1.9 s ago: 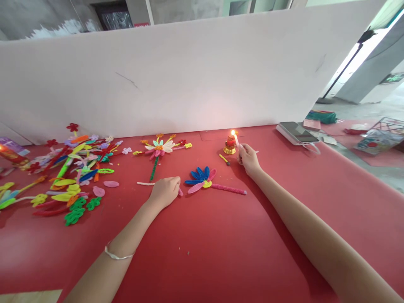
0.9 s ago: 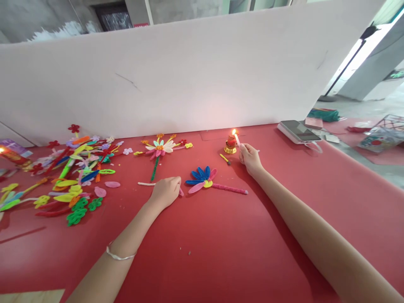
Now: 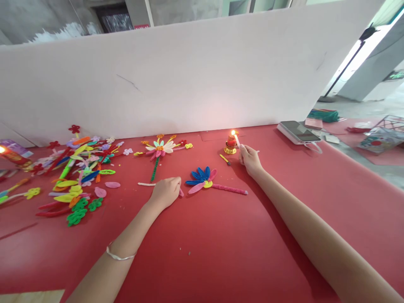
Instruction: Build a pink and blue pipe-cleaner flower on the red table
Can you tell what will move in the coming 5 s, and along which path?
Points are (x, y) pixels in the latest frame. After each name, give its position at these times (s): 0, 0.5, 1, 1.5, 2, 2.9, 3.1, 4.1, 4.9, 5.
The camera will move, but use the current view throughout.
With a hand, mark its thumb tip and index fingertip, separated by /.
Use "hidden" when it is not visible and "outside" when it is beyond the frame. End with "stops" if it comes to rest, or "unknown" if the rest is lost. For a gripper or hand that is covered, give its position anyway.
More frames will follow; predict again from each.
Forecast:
translucent glue stick: (238, 142) (238, 142) (238, 142) (238, 142) (239, 144) (228, 176) (224, 181) (217, 192) stops
pink pipe-cleaner petal: (181, 193) (181, 193) (181, 193) (182, 194) (177, 180) (213, 195) (214, 198) (208, 198) stops
left hand: (177, 184)/(178, 189) (177, 184)/(179, 189) (177, 184)/(178, 189) (177, 184)/(179, 189) (171, 177)/(178, 175) (211, 199)/(209, 199) (216, 200)/(217, 203) (210, 192)/(209, 205) stops
right hand: (240, 144)/(235, 149) (241, 144)/(235, 150) (240, 144)/(236, 150) (240, 144)/(236, 150) (242, 145)/(237, 151) (229, 177)/(225, 186) (226, 180)/(223, 189) (222, 192)/(227, 203) (226, 196)/(226, 202) (227, 196)/(227, 203)

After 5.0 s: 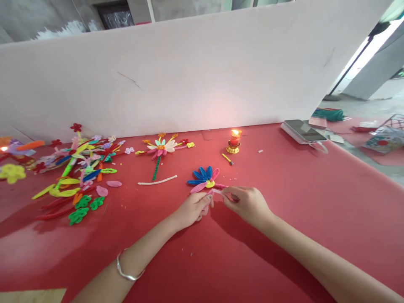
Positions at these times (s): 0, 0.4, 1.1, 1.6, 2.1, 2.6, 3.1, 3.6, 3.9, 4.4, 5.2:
translucent glue stick: (218, 192) (219, 193) (219, 193) (219, 193) (226, 178) (219, 186) stops
pink pipe-cleaner petal: (211, 199) (212, 200) (212, 200) (212, 200) (205, 188) (200, 185) stops
left hand: (213, 194)/(211, 206) (214, 195)/(211, 207) (214, 195)/(212, 207) (215, 196)/(212, 209) (206, 192)/(211, 187) (200, 190)/(203, 184) (199, 190)/(205, 183) (197, 188)/(205, 182) (196, 188)/(205, 182) (198, 189)/(205, 183) (207, 191)/(207, 181)
right hand: (230, 196)/(230, 203) (231, 195)/(233, 204) (230, 194)/(230, 200) (229, 193)/(232, 202) (233, 182)/(233, 186) (227, 188)/(227, 193) (226, 188)/(226, 192) (226, 189)/(226, 189) (225, 189)/(225, 188) (226, 189)/(224, 187) (227, 188)/(226, 191)

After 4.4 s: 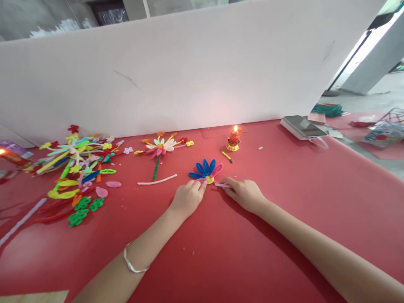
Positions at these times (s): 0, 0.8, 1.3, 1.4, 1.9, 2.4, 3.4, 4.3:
translucent glue stick: (221, 185) (221, 185) (221, 185) (221, 185) (221, 185) (222, 185) (223, 184) (244, 154)
pink pipe-cleaner petal: (114, 184) (114, 184) (114, 184) (114, 184) (114, 184) (114, 184) (114, 184) (138, 159)
left hand: (198, 188)/(206, 182) (207, 189)/(207, 179) (207, 190)/(206, 180) (207, 190)/(206, 180) (210, 196)/(206, 179) (207, 193)/(207, 179) (162, 171)/(161, 171) (139, 168)/(141, 165)
right hand: (227, 187)/(224, 185) (227, 186)/(227, 189) (227, 186)/(227, 190) (227, 187)/(227, 189) (228, 187)/(226, 189) (227, 187)/(225, 186) (227, 186)/(227, 184) (245, 159)/(240, 159)

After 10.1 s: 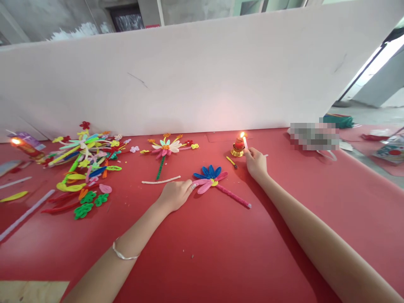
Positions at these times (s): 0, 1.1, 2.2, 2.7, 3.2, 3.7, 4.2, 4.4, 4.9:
translucent glue stick: (246, 144) (245, 143) (221, 196) (221, 196) (221, 196) (221, 196) (222, 196) (222, 195) (231, 183)
pink pipe-cleaner petal: (193, 183) (193, 184) (212, 198) (212, 199) (213, 199) (214, 199) (215, 199) (218, 200) (201, 185)
left hand: (193, 185)/(188, 190) (193, 185)/(188, 190) (215, 193)/(210, 204) (214, 195)/(210, 206) (215, 196)/(212, 207) (217, 197)/(213, 208) (217, 197)/(211, 209) (219, 201)/(212, 211) (202, 185)/(203, 188)
right hand: (246, 150)/(249, 159) (248, 150)/(241, 157) (227, 196)/(222, 201) (227, 197)/(224, 202) (228, 198)/(227, 204) (230, 197)/(233, 207) (231, 196)/(232, 205) (230, 196)/(232, 204) (235, 186)/(238, 191)

